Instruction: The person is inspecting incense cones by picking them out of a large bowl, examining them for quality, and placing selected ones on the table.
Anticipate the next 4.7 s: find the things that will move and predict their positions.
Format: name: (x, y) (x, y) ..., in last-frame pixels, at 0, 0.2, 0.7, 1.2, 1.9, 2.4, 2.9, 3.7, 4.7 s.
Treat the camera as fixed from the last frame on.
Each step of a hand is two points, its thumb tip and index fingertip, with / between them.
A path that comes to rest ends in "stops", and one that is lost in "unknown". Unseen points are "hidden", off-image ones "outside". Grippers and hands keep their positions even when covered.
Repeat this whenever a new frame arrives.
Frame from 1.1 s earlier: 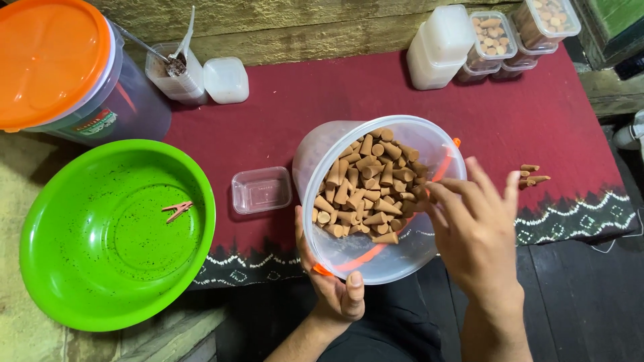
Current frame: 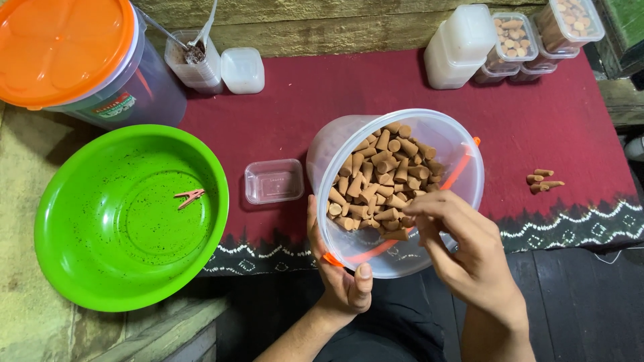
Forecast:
small handful of brown incense cones: hidden hidden hidden hidden (411, 210) (448, 167) (414, 182) (416, 185) (415, 209)
left hand: (366, 265)/(317, 213) (363, 266)/(314, 211) (364, 268)/(313, 209) (363, 263)/(314, 214) (358, 262)/(308, 204) (362, 261)/(311, 205) (363, 264)/(313, 206) (367, 265)/(316, 212) (365, 267)/(315, 214)
right hand: (423, 224)/(406, 212) (451, 207)/(433, 200) (437, 206)/(444, 209) (434, 211)/(422, 207) (420, 225)/(415, 209) (462, 179)/(460, 190) (426, 175)/(409, 157) (438, 177)/(429, 158) (451, 189)/(426, 169)

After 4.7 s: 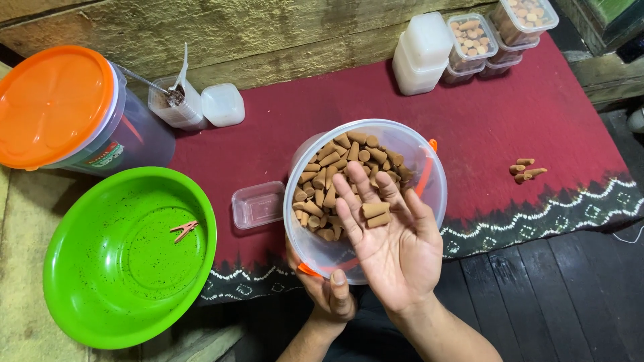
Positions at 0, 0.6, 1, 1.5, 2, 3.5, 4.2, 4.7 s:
clear plastic bucket of incense cones with orange handle: (365, 200) (354, 204) (348, 206) (343, 206) (347, 208) (346, 212) (347, 209) (361, 215)
small handful of brown incense cones: (376, 214) (574, 214) (563, 199) (555, 197) (545, 189) (550, 192) (549, 197) (557, 189)
left hand: (341, 276)/(291, 230) (341, 277)/(294, 238) (334, 290)/(338, 274) (326, 284)/(337, 273) (335, 275)/(300, 248) (335, 280)/(292, 251) (339, 280)/(294, 247) (351, 288)/(302, 252)
right hand: (409, 191)/(381, 175) (560, 198)/(578, 203) (545, 193)/(557, 193) (541, 189)/(550, 191) (534, 187)/(554, 186) (566, 191)/(562, 184) (543, 192)/(546, 185) (558, 195)/(558, 188)

